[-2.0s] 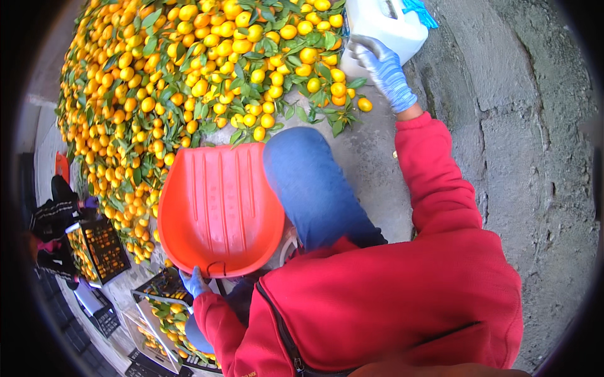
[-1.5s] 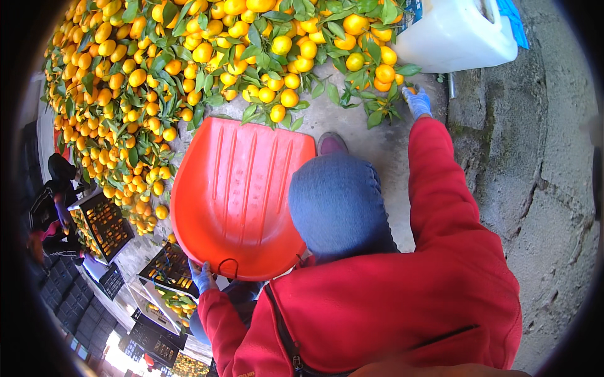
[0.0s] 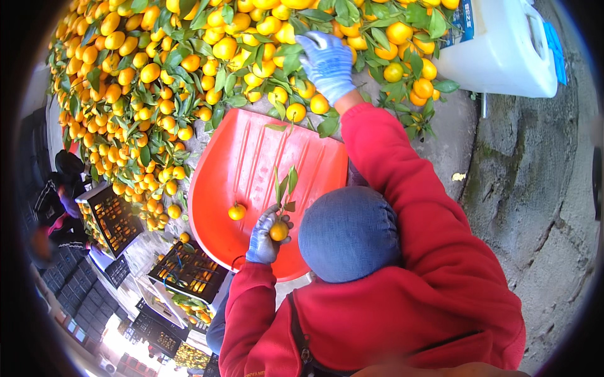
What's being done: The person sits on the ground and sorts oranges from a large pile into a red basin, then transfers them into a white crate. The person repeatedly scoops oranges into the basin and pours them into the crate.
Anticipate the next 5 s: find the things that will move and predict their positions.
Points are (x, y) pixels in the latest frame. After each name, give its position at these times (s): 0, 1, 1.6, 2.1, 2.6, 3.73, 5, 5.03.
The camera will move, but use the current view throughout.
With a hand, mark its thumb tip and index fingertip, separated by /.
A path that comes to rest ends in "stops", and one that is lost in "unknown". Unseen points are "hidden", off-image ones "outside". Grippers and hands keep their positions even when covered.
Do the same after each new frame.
bunch of leafy oranges: (278, 229) (279, 232) (277, 222) (283, 229) (283, 227) (242, 216) (255, 216) (255, 216)
left hand: (269, 216)/(277, 206) (269, 218)/(280, 202) (254, 213)/(277, 201) (269, 222)/(284, 213) (269, 220)/(284, 209) (216, 219)/(236, 196) (227, 218)/(249, 192) (227, 218)/(249, 192)
right hand: (304, 59)/(301, 40) (287, 63)/(285, 49) outside (294, 113)/(288, 90) (257, 0)/outside (249, 150)/(239, 135) (306, 109)/(295, 77) (308, 109)/(298, 76)

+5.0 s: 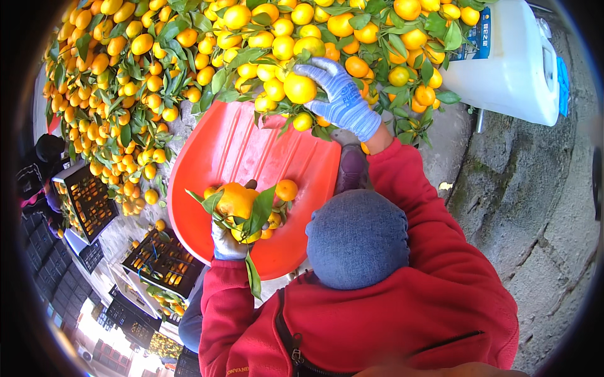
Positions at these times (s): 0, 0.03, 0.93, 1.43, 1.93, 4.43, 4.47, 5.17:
bunch of leafy oranges: (241, 211) (240, 211) (250, 213) (247, 215) (249, 216) (129, 341) (130, 340) hidden
yellow orange: (300, 88) (300, 88) (331, 94) (270, 27) (241, 109) hidden hidden hidden
left hand: (210, 212)/(234, 184) (210, 212)/(235, 184) (224, 217)/(242, 186) (221, 220)/(239, 190) (225, 220)/(246, 190) (141, 359)/(136, 343) (141, 360)/(137, 345) (127, 315)/(133, 288)
right hand: (307, 102)/(301, 66) (310, 101)/(304, 65) (331, 109)/(331, 85) (269, 51)/(270, 23) (252, 120)/(239, 101) (111, 342)/(108, 326) (110, 339)/(106, 322) (298, 95)/(310, 70)

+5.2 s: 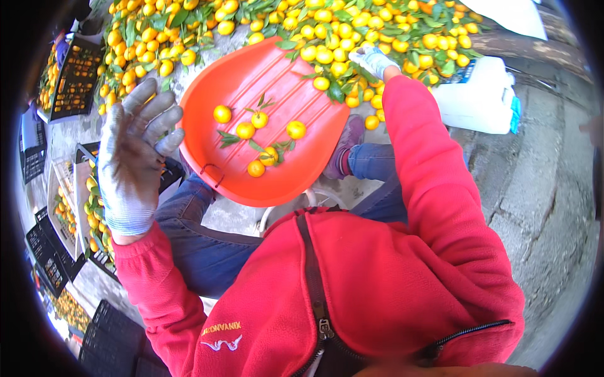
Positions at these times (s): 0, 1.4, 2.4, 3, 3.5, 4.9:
large orange: (296, 130) (291, 121) (255, 171) (185, 144) (194, 126) (183, 137)
left hand: (111, 112)/(153, 87) (119, 123)/(162, 107) (120, 131)/(165, 117) (172, 133)/(186, 121) (184, 112)/(195, 108) (166, 107)/(184, 111)
right hand: (348, 58)/(357, 51) (291, 116)/(293, 118) (259, 175)/(257, 169) (314, 35)/(325, 34) (296, 101)/(303, 87) (233, 122)/(229, 114)

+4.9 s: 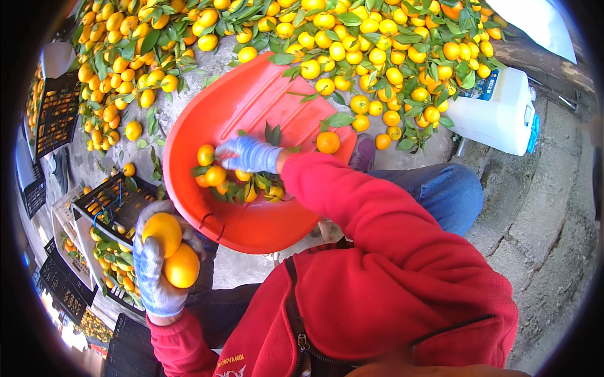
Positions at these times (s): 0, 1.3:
large orange: (181, 267) (177, 253)
left hand: (150, 245)/(169, 205) (114, 230)/(162, 198)
right hand: (229, 160)/(224, 148) (298, 12)/outside

